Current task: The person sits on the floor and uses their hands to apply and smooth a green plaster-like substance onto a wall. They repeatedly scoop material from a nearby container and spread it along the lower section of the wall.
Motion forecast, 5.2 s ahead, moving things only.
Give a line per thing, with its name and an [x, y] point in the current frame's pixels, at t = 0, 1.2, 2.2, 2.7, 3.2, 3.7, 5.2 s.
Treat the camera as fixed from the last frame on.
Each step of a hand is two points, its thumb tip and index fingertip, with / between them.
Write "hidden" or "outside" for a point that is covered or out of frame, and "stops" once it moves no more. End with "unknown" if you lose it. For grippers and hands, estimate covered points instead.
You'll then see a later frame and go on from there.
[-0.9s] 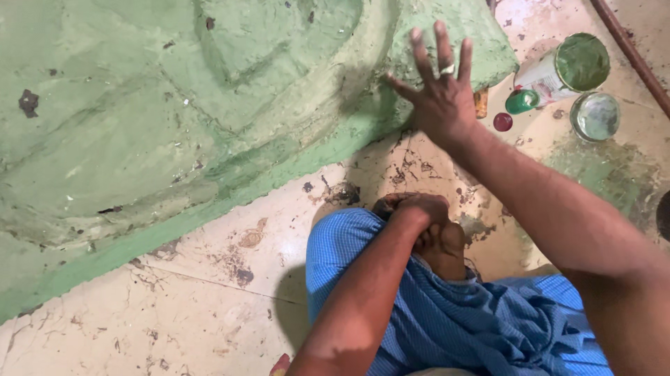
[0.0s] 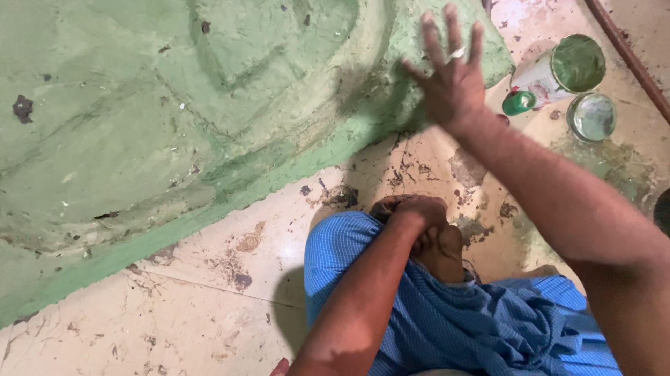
right hand: [423, 105]/[400, 65] [436, 64]/[399, 31] [443, 119]/[393, 102] [450, 107]/[401, 90] [440, 160]/[412, 136] [584, 260]/[606, 240] [470, 107]/[423, 74]

